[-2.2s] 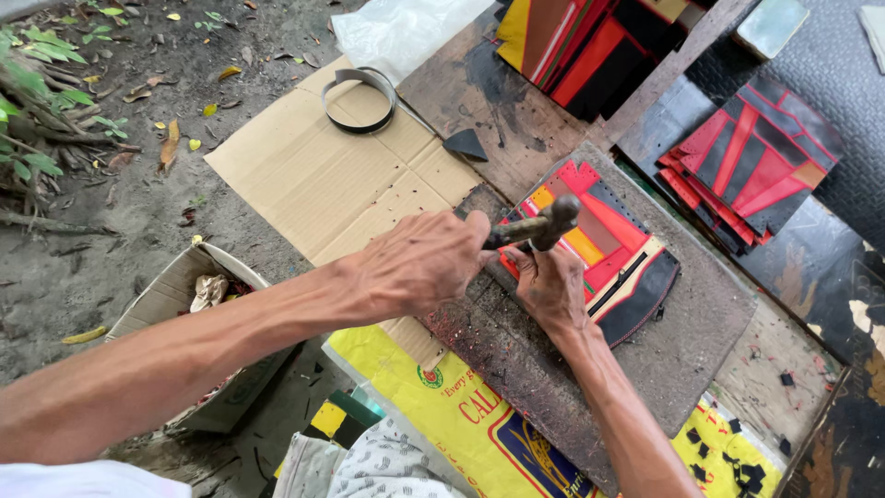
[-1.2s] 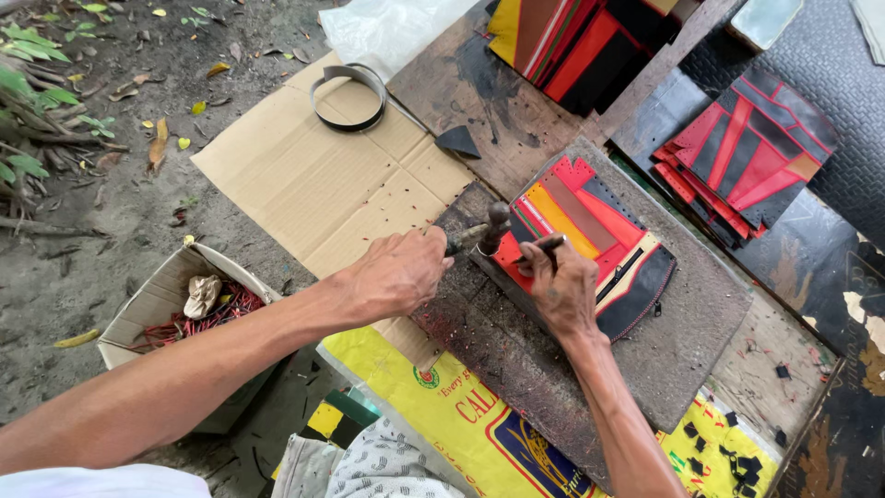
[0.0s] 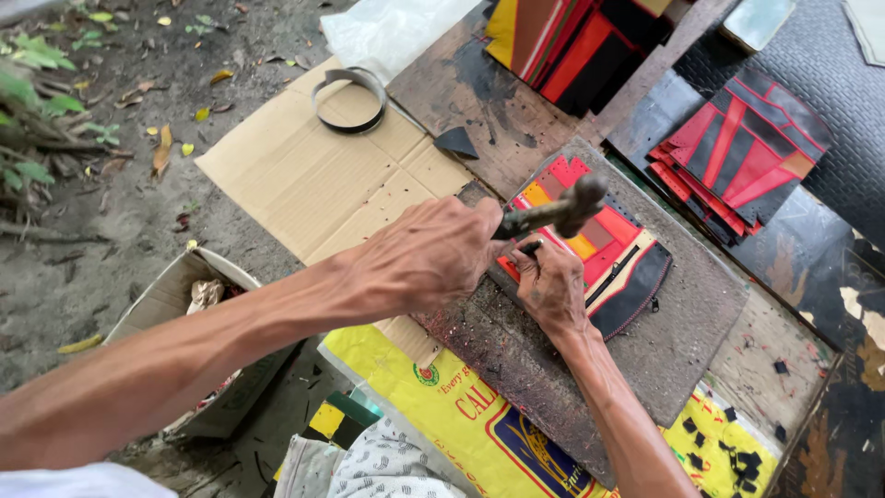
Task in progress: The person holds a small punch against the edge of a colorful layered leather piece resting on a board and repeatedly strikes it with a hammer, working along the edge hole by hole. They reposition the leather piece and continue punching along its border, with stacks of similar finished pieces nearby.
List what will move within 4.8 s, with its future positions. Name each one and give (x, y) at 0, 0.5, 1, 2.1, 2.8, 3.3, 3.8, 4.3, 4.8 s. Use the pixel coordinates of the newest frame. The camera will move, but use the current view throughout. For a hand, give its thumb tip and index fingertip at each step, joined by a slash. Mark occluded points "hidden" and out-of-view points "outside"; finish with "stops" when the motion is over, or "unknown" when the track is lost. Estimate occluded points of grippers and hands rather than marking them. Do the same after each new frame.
ball-peen hammer: (536, 217) (602, 127) (477, 234) (482, 240) (528, 238) (523, 238) (483, 245) (484, 163) (451, 151)
small metal hole punch: (528, 249) (524, 249) (528, 249) (544, 259) (531, 256) (528, 259) (567, 253) (651, 328) (595, 332)
colorful leather panel with zipper: (586, 249) (586, 249) (586, 249) (586, 249) (586, 249) (586, 249) (586, 249) (572, 244) (541, 211)
left hand: (503, 237)/(479, 230) (540, 205)/(512, 197) (457, 264)/(430, 260) (453, 271)/(431, 261) (494, 254)/(473, 248) (498, 268)/(464, 254) (461, 272)/(437, 261) (493, 225)/(463, 213) (459, 215)/(444, 204)
right hand: (518, 251)/(522, 250) (508, 250)/(516, 248) (514, 249)/(523, 248) (532, 256)/(532, 262) (519, 257)/(529, 254) (516, 260)/(525, 254) (561, 241)/(560, 261) (661, 316)/(651, 320) (596, 329)/(595, 329)

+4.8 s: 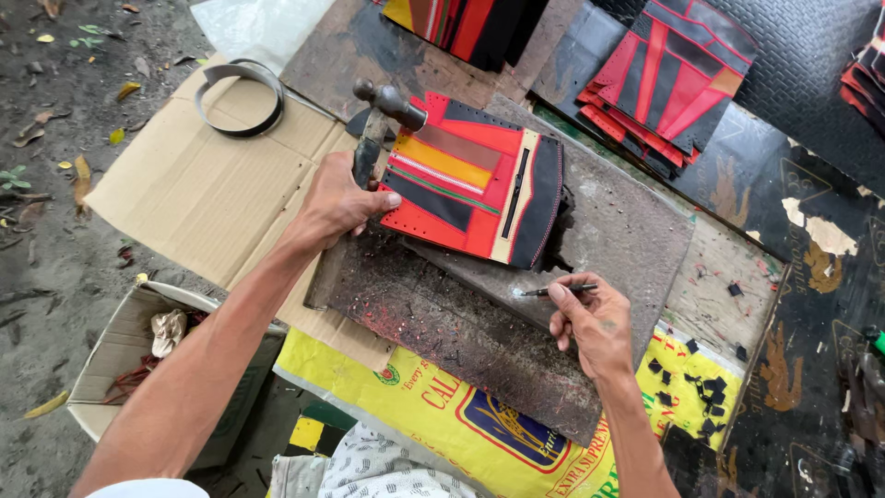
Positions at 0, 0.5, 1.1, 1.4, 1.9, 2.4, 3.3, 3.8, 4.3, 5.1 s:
ball-peen hammer: (373, 134) (382, 137) (385, 139) (387, 140) (386, 140) (393, 149) (442, 144) (421, 149) (431, 154) (422, 181)
small metal hole punch: (559, 290) (568, 291) (568, 290) (564, 288) (570, 289) (580, 269) (510, 225) (501, 238) (488, 232) (487, 225)
colorful leather panel with zipper: (473, 184) (476, 185) (478, 185) (478, 186) (478, 186) (479, 193) (509, 207) stops
left hand: (398, 201)/(379, 192) (403, 202)/(383, 192) (403, 203)/(380, 193) (404, 203)/(380, 193) (404, 204)/(379, 191) (406, 214)/(389, 200) (429, 205)/(419, 185) (435, 207)/(404, 186) (432, 216)/(409, 187) (411, 213)/(385, 214)
right hand: (559, 288)/(559, 288) (570, 288)/(570, 289) (563, 283)/(563, 286) (561, 285)/(562, 284) (566, 286)/(568, 286) (584, 262)/(583, 259) (507, 216)/(505, 221) (490, 236)/(494, 236) (478, 230)/(484, 233) (476, 224)/(481, 227)

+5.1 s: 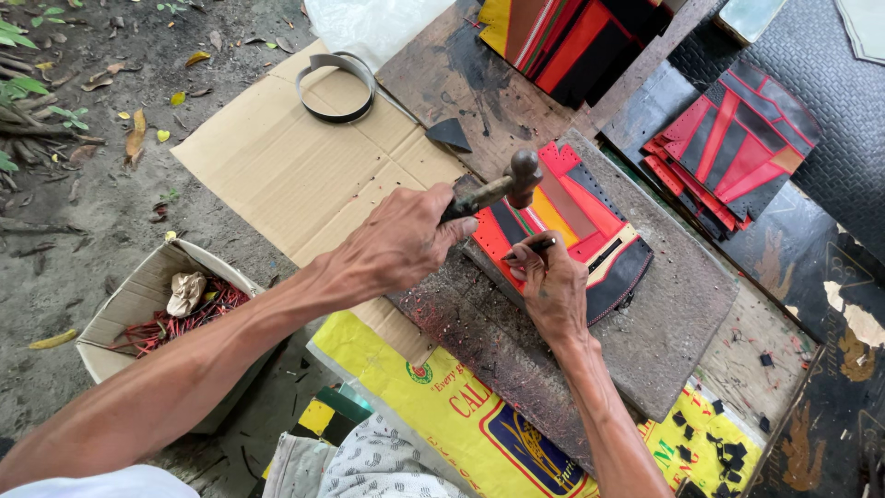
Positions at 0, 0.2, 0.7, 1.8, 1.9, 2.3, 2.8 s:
ball-peen hammer: (489, 194) (489, 201) (538, 208) (484, 211) (475, 214) (468, 230) (470, 230)
small metal hole punch: (531, 248) (531, 248) (525, 244) (508, 239) (511, 241) (535, 246) (534, 251)
left hand: (473, 221)/(446, 218) (472, 230)/(443, 225) (507, 242)/(481, 227) (462, 243)/(429, 236) (450, 247)/(420, 242) (449, 258)/(424, 250) (445, 261)/(418, 254)
right hand: (521, 245)/(524, 249) (520, 244)/(522, 246) (513, 245)/(514, 246) (501, 243)/(506, 243) (507, 244)/(509, 243) (522, 244)/(524, 250) (523, 249)/(524, 254)

